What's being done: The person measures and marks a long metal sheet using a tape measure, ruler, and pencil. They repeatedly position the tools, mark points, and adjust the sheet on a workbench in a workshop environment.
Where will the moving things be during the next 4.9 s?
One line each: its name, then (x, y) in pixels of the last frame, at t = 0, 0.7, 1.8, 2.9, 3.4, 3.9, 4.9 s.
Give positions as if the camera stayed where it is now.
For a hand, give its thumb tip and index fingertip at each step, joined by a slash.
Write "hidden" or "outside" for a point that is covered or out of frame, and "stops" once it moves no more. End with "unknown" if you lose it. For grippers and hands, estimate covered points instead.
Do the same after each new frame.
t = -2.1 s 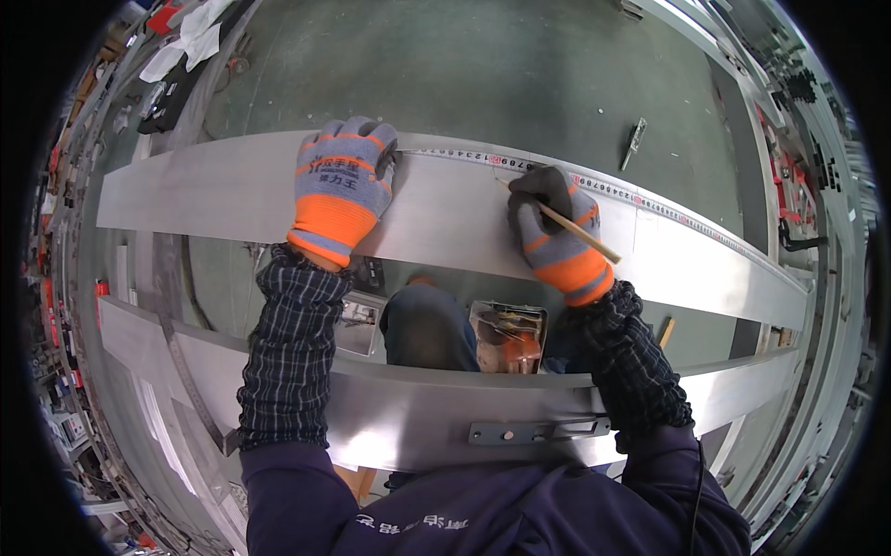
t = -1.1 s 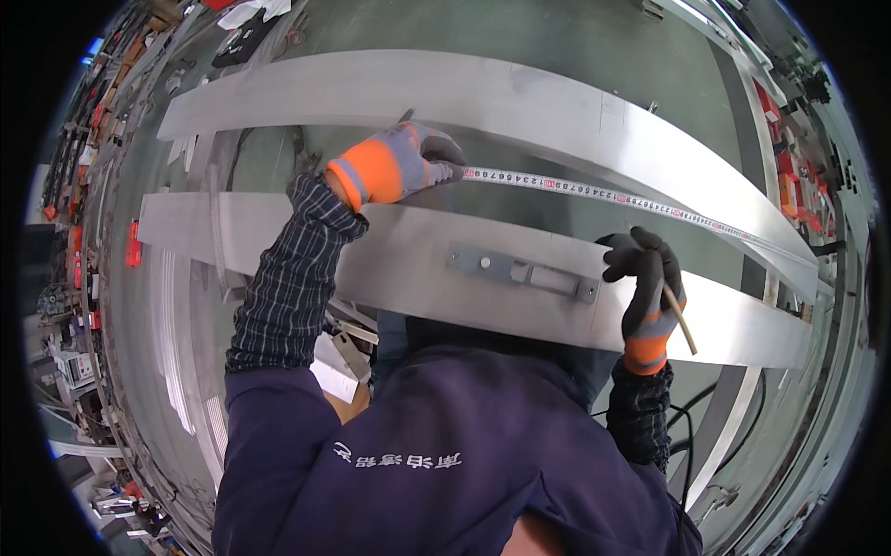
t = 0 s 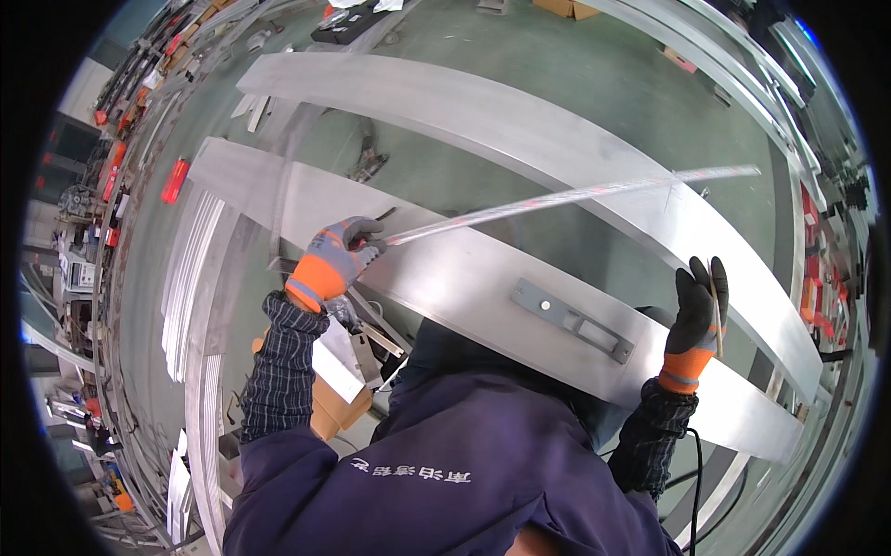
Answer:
wooden pencil: (717, 311) (691, 306) (673, 234) (677, 239) (679, 236) (678, 227) (613, 161)
steel L-shaped square ruler: (281, 206) (281, 206) (440, 112) (541, 180) (549, 189) stops
left hand: (377, 249)/(379, 233) (347, 258)/(335, 223) (357, 37)/(370, 19) (560, 116)/(567, 101) (559, 117)/(572, 105) stops
right hand: (707, 289)/(713, 261) (674, 277)/(666, 250) (674, 215)/(682, 195) (676, 224)/(683, 205) (677, 222)/(684, 203) (671, 196)/(677, 178) (595, 144)/(597, 133)

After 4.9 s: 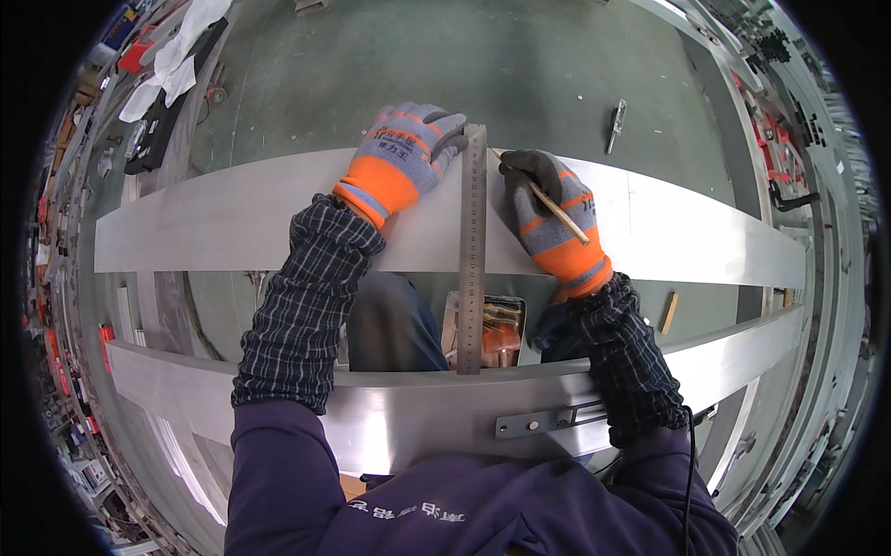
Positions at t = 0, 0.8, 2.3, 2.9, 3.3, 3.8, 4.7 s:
wooden pencil: (548, 203) (543, 201) (629, 231) (661, 252) (665, 234) (672, 232) (672, 218)
steel L-shaped square ruler: (473, 243) (472, 244) (467, 239) (254, 295) (261, 358) (248, 384) (248, 384)
left hand: (449, 148)/(457, 119) (448, 148)/(455, 120) (445, 143)/(455, 111) (161, 326)/(149, 311) (206, 390)/(181, 384) (238, 461)/(225, 453) (284, 459)/(278, 455)
right hand: (513, 185)/(512, 166) (512, 184)/(507, 166) (603, 215)/(587, 203) (652, 230)/(641, 211) (651, 218)/(644, 199) (657, 213)/(649, 194) (658, 201)/(653, 183)

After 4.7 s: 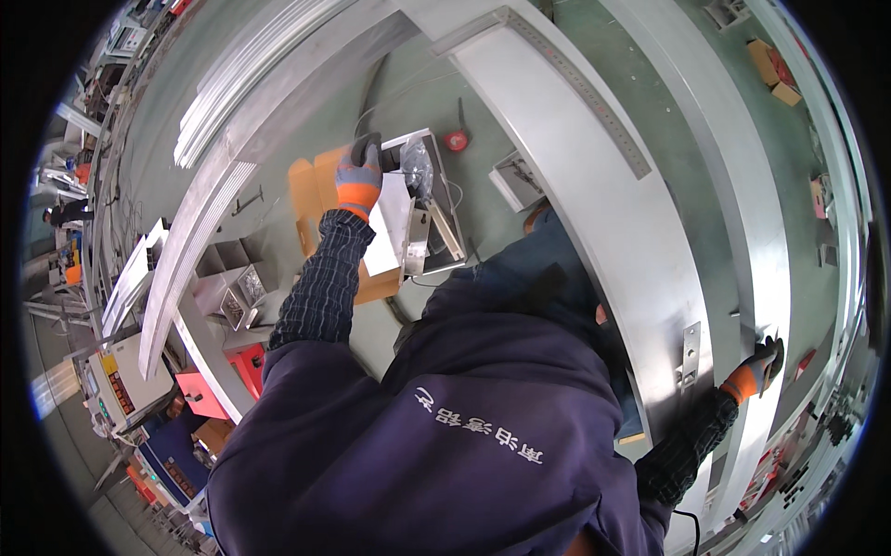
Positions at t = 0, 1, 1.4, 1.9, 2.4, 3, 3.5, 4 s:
silver mortise lock body: (418, 240) (412, 232) (414, 232) (417, 233) (415, 235) (422, 237) (430, 239) (449, 263)
left hand: (374, 149)/(372, 142) (432, 269)/(429, 271) (429, 271)/(427, 274) (422, 265)/(419, 269) (416, 269)/(401, 268) (424, 267)/(402, 269) (436, 274)/(426, 272) (447, 294)/(437, 290)

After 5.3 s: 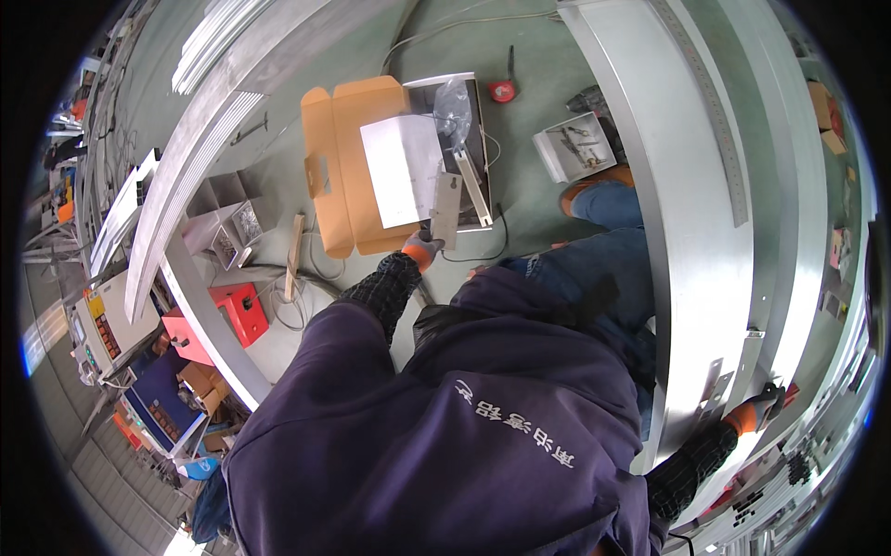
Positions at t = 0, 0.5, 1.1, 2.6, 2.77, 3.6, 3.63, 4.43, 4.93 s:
wooden pencil: hidden (763, 407) (759, 406) (755, 418) (758, 424) hidden hidden hidden hidden
silver mortise lock body: (445, 210) (429, 204) (435, 192) (435, 192) (435, 192) (435, 192) (435, 192) hidden hidden
left hand: (443, 242)/(435, 236) (423, 231)/(423, 223) outside (516, 173)/(514, 162) (512, 164)/(507, 158) (463, 233)/(456, 235) (460, 239)/(453, 239) (510, 108)/(501, 98) (497, 109)/(490, 100)
right hand: (776, 394)/(780, 388) (769, 393)/(777, 387) (770, 391)/(776, 385) (768, 407)/(772, 399) (766, 411)/(770, 404) (781, 398)/(782, 384) (781, 397)/(782, 383) (768, 404)/(773, 399) (769, 410)/(772, 406)

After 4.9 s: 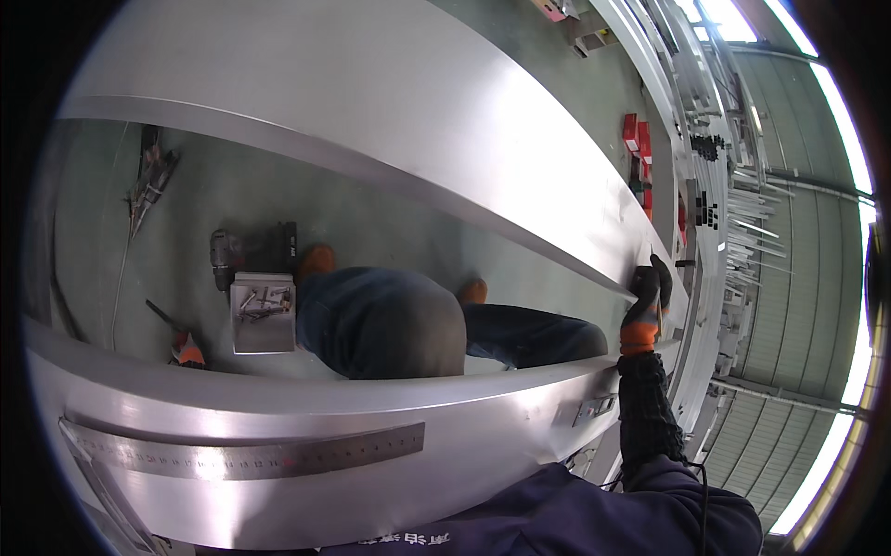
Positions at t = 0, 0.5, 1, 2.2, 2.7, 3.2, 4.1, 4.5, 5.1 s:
red tape measure: (187, 352) (197, 343) (281, 516) (500, 545) (637, 375) (684, 306) (619, 156) (563, 114) (288, 12)
wooden pencil: hidden hidden (670, 295) hidden (682, 354) (663, 316) hidden hidden (674, 299)
left hand: (203, 342)/(194, 339) (215, 373)/(207, 366) (258, 498)/(257, 463) (432, 549)/(508, 491) (609, 401)/(642, 339) (669, 323)/(670, 297) (619, 185)/(632, 165) (551, 141)/(576, 116) (258, 46)/(313, 6)
right hand: (653, 275)/(652, 259) (655, 274)/(651, 258) (671, 276)/(669, 249) (690, 329)/(700, 316) (694, 335)/(687, 318) (677, 300)/(656, 300) (666, 273)/(666, 274) (659, 277)/(655, 271) (701, 290)/(677, 282)

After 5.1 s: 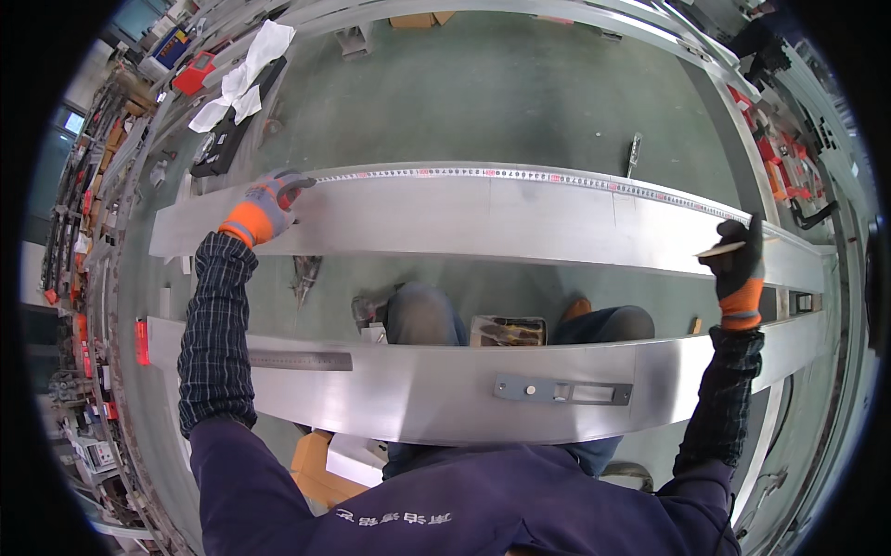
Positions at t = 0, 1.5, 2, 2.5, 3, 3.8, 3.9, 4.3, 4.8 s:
red tape measure: (290, 195) (299, 200) stops
wooden pencil: (724, 249) (431, 213) (389, 200) (391, 204) stops
right hand: (754, 221)/(719, 226) (424, 215)/(414, 192) (376, 200)/(365, 188) stops

